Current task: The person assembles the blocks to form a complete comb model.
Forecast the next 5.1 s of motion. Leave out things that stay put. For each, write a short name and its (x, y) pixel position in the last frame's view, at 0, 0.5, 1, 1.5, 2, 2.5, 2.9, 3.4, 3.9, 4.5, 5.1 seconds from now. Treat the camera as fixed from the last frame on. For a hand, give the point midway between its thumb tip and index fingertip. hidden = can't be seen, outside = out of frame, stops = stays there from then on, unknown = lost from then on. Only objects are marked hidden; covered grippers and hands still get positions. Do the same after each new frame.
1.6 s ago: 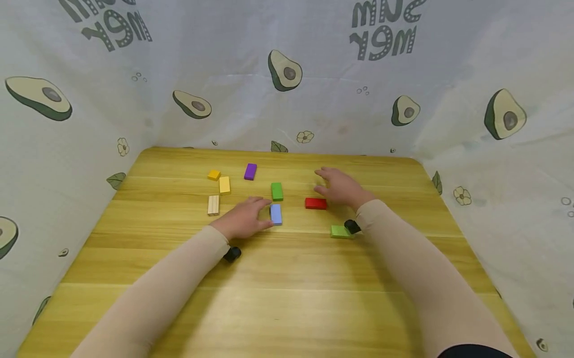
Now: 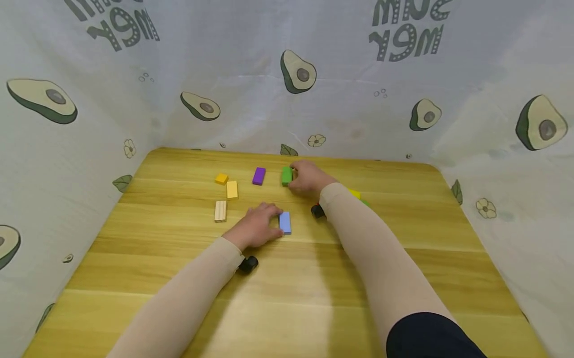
light blue block: (285, 222) (285, 222) (285, 222) (285, 222) (285, 222) (285, 222) (285, 222) (285, 222) (285, 222) (285, 220) (285, 197)
right hand: (301, 176) (302, 173) (302, 172) (302, 172) (302, 172) (313, 172) (336, 178) (360, 191) (363, 196) stops

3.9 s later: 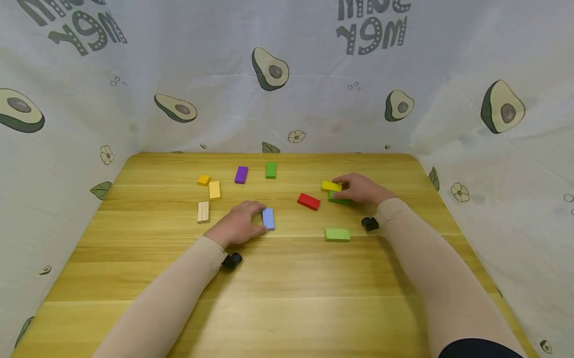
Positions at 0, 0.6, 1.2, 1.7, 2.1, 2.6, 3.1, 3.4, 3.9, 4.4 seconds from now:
light blue block: (268, 219) (267, 217) (267, 194) (272, 190) (272, 188) stops
left hand: (277, 219) (276, 218) (275, 195) (280, 190) (281, 189) (281, 187) (281, 186) (275, 182) (244, 178) (251, 178)

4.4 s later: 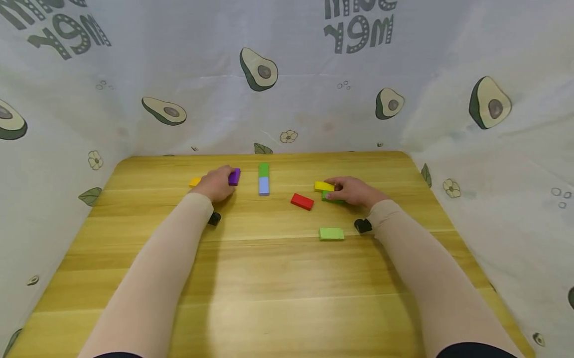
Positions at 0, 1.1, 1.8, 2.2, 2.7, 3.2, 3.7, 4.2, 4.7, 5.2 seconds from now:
purple block: (234, 177) (243, 194) (260, 216) (261, 216) (263, 214) (264, 210) (266, 209) (267, 207) stops
left hand: (243, 179) (255, 197) (273, 220) (272, 219) (274, 215) (275, 212) (277, 209) (279, 208) stops

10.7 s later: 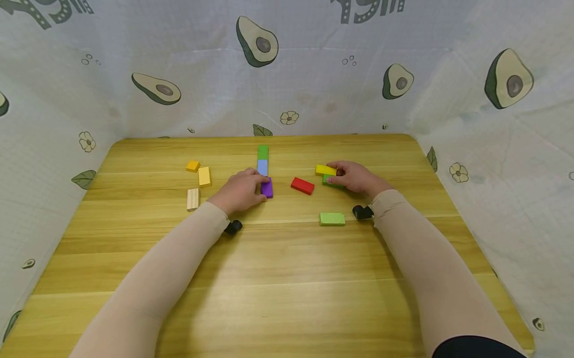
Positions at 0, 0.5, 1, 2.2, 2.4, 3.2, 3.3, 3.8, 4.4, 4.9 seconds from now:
left hand: (279, 190) (276, 189) (274, 188) (274, 187) (274, 187) (268, 187) (267, 188) (256, 190) (237, 195) (224, 197)

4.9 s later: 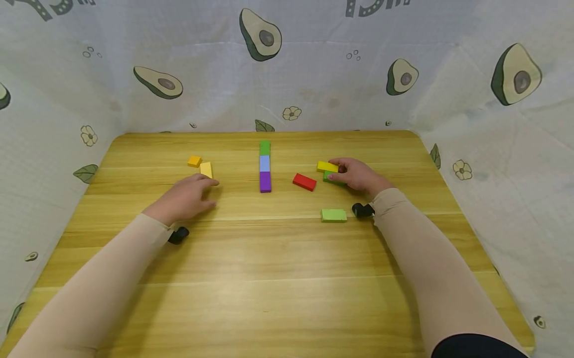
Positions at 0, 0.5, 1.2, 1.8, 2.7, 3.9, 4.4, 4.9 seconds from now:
plain wooden block: hidden hidden hidden hidden (198, 196) (201, 197) (215, 199) (219, 200)
left hand: (226, 193) (220, 194) (219, 194) (218, 194) (216, 196) (219, 197) (231, 200) (234, 202)

